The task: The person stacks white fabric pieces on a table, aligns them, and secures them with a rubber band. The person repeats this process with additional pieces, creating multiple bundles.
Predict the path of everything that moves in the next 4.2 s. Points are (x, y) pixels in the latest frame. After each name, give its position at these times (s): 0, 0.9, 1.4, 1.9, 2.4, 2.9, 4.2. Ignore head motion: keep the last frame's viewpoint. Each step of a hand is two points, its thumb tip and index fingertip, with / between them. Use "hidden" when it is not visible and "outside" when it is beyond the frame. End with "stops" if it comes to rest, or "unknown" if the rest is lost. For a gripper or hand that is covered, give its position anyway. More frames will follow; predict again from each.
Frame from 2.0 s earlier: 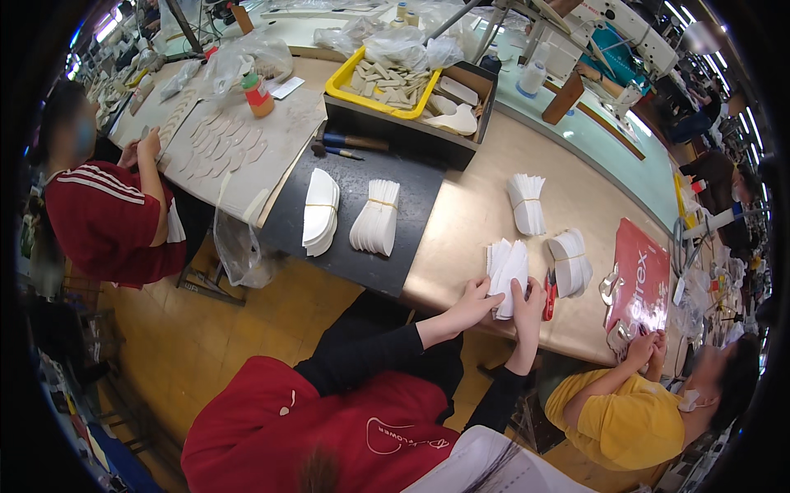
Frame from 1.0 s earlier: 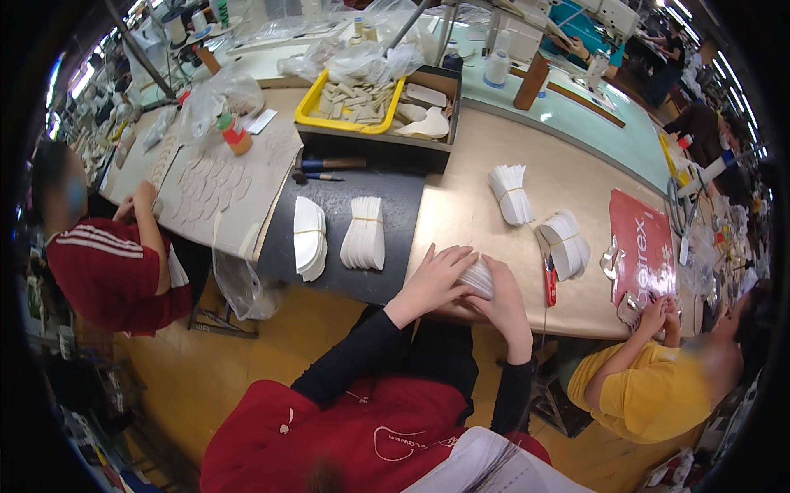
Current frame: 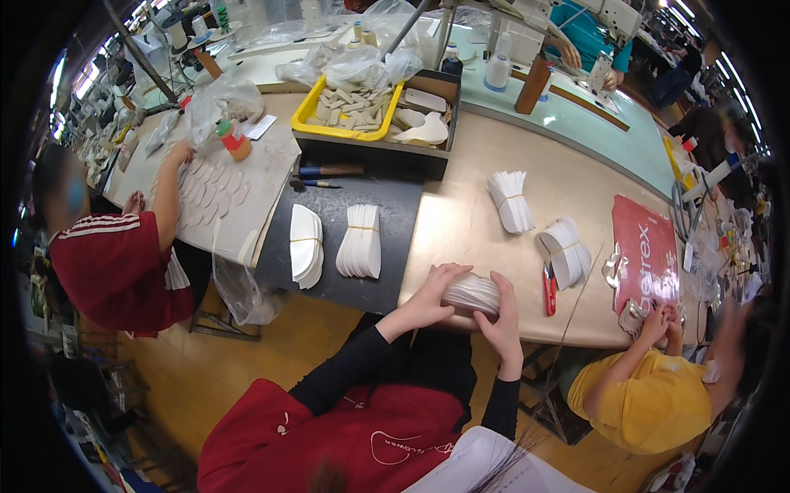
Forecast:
stack of white fabric pieces: (472, 293) (475, 287) (476, 294) (478, 291) (477, 301) (482, 304) (485, 305)
yellow plastic tray of beige pieces: (348, 108) (348, 108) (348, 108) (348, 108) (349, 107) (352, 85) (350, 112)
left hand: (450, 308)/(470, 268) (463, 307)/(483, 274) (459, 302)/(474, 265) (461, 303)/(476, 276) (462, 311)/(481, 284) (463, 318)/(483, 291) (464, 319)/(483, 292)
right hand: (478, 312)/(491, 276) (477, 309)/(493, 272) (478, 308)/(494, 273) (479, 283)/(485, 254) (387, 129)/(404, 109) (400, 80)/(396, 92) (390, 102)/(393, 106)

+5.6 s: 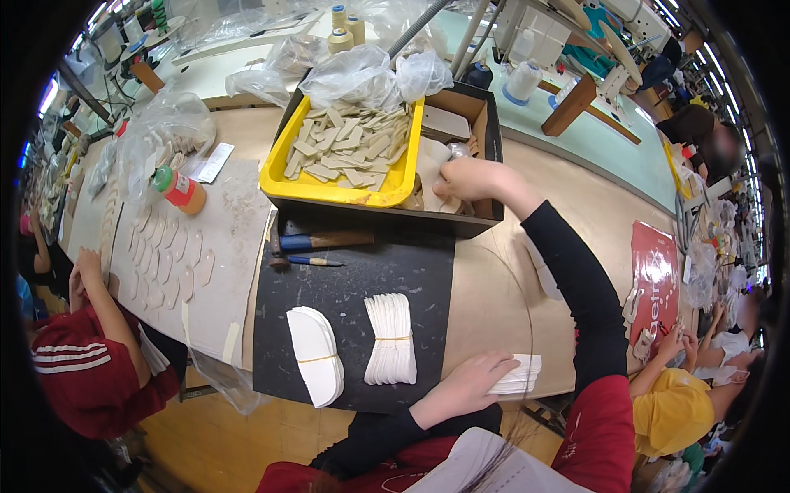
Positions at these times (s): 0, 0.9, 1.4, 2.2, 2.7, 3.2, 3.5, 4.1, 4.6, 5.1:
stack of white fabric pieces: (516, 375) (519, 375) (518, 376) hidden hidden (518, 373) (474, 343) (534, 418) (574, 467) outside
cream fabric cutout: (431, 166) (457, 136) (486, 153) (656, 298) hidden hidden hidden hidden hidden hidden
left hand: (495, 392)/(516, 362) (495, 392)/(518, 363) (495, 392)/(517, 363) (481, 395)/(499, 366) (480, 390)/(496, 363) (478, 363)/(491, 333) (459, 355)/(471, 319) (564, 446)/(567, 422) (567, 476)/(568, 462) outside
right hand: (440, 194)/(455, 189) (471, 116)/(471, 105) (442, 184)/(431, 182) (516, 488)/outside unknown

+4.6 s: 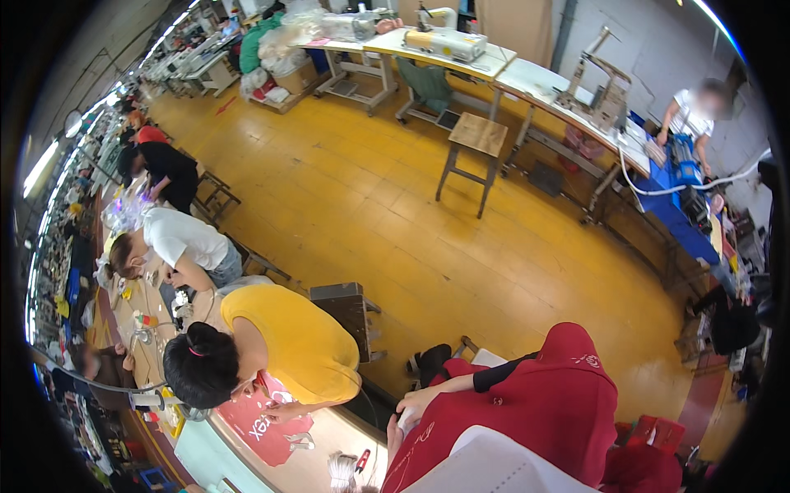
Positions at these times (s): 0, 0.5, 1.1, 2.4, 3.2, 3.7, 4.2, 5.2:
stack of white fabric pieces: (406, 418) (421, 386) (448, 253) (501, 111) (499, 102) (510, 111) (511, 149) (543, 353)
bunch of rubber bands: hidden hidden hidden (536, 92) (536, 92) (517, 105) (488, 125) (440, 366)
left hand: (416, 423)/(406, 414) (428, 395)/(423, 386) (454, 252)/(451, 253) (503, 107)/(501, 115) (500, 98)/(497, 106) (510, 107)/(510, 114) (511, 146)/(511, 153) (544, 356)/(537, 356)
right hand: (409, 425)/(399, 413) (424, 389)/(417, 375) (491, 213)/(490, 208) (537, 110)/(545, 112) (541, 98)/(542, 95) (532, 100)/(537, 105) (481, 129)/(486, 129) (430, 364)/(434, 360)

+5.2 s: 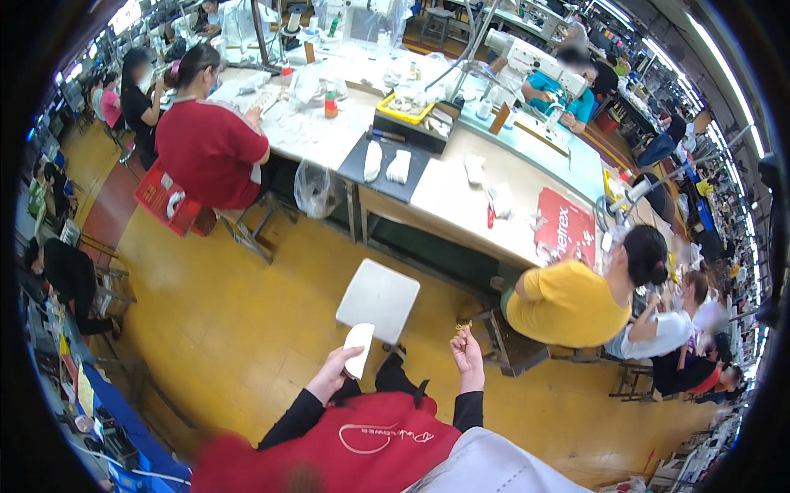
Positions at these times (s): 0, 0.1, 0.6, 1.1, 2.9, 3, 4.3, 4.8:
stack of white fabric pieces: (358, 349) (357, 320) (362, 256) (430, 216) (384, 194) (384, 195) (410, 207) (421, 221)
bunch of rubber bands: (463, 327) (453, 297) (461, 209) (465, 205) (466, 195) stops
tan rubber band: hidden hidden hidden hidden hidden hidden (466, 230) (413, 223)
left hand: (360, 347)/(361, 345) (358, 319)/(359, 315) (367, 251)/(366, 256) (435, 210)/(433, 215) (387, 191)/(396, 199) (386, 191)/(395, 199) (402, 197)/(418, 204) (423, 220)/(421, 212)
right hand: (467, 326)/(465, 331) (458, 294)/(457, 299) (466, 208)/(462, 210) (465, 207)/(464, 207) (401, 202)/(395, 202) (401, 202)/(395, 202) (473, 231)/(470, 232) (415, 244)/(414, 241)

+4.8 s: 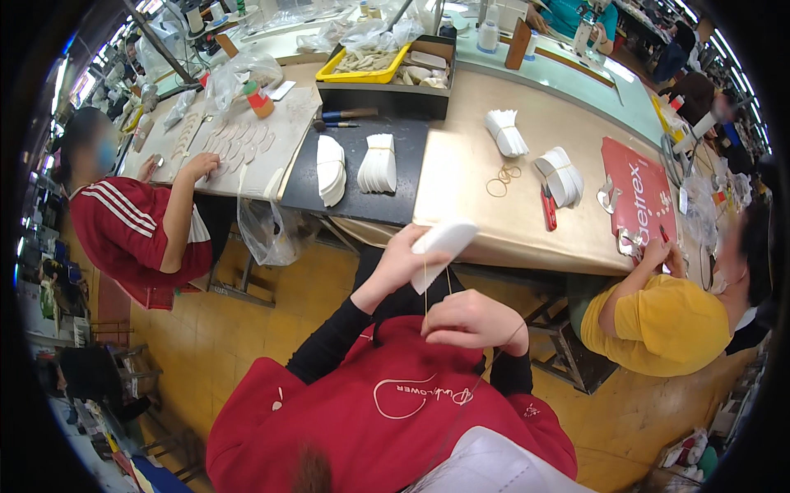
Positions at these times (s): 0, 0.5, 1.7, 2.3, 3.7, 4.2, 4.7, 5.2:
stack of white fabric pieces: (441, 253) (410, 235) (470, 259) (480, 111) stops
stack of white fabric pieces: (560, 175) (560, 175) (560, 175) (560, 175) (449, 241) (451, 256) (437, 257) (402, 231)
tan rubber band: (426, 286) (412, 235) (476, 258) (481, 108) stops
tan rubber band: (559, 170) (559, 170) (559, 170) (559, 170) (453, 236) (463, 247) hidden hidden
left hand: (443, 258)/(437, 237) (391, 233)/(422, 225) (413, 226)/(404, 218) (391, 188)/(380, 166) (445, 232)/(460, 227) (456, 252)/(462, 233) (412, 247)/(440, 249) (377, 228)/(407, 220)
right hand: (437, 333)/(436, 325) (491, 244)/(479, 223) (490, 253)/(486, 252) (553, 184)/(581, 170) (475, 227)/(480, 223) (490, 262)/(481, 244) (551, 206)/(555, 187) (463, 165)/(465, 150)

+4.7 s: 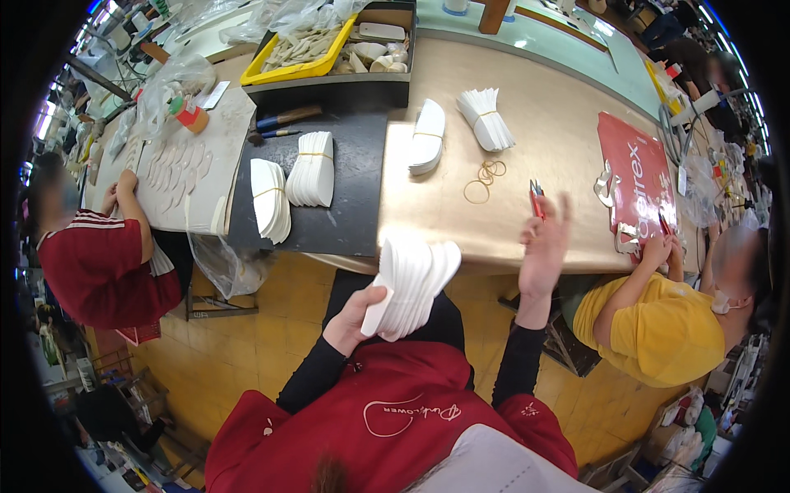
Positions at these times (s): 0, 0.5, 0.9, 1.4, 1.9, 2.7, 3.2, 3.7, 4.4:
stack of white fabric pieces: (410, 283) (365, 259) (362, 252) (404, 240) (377, 233) (374, 237) (373, 240) (397, 244) (405, 252)
left hand: (378, 286)/(413, 274) (336, 264)/(371, 244) (331, 257)/(373, 233) (398, 248)/(405, 225) (378, 253)/(394, 223) (364, 257)/(381, 234) (367, 261)/(380, 236) (392, 267)/(397, 236) (386, 267)/(406, 246)
right hand: (545, 223)/(550, 195) (433, 162)/(435, 143) (497, 192)/(503, 171) (403, 271)/(426, 220) (406, 274)/(414, 233) (486, 196)/(482, 186) (472, 197)/(471, 174) (471, 233)/(474, 205) (439, 260)/(440, 234)

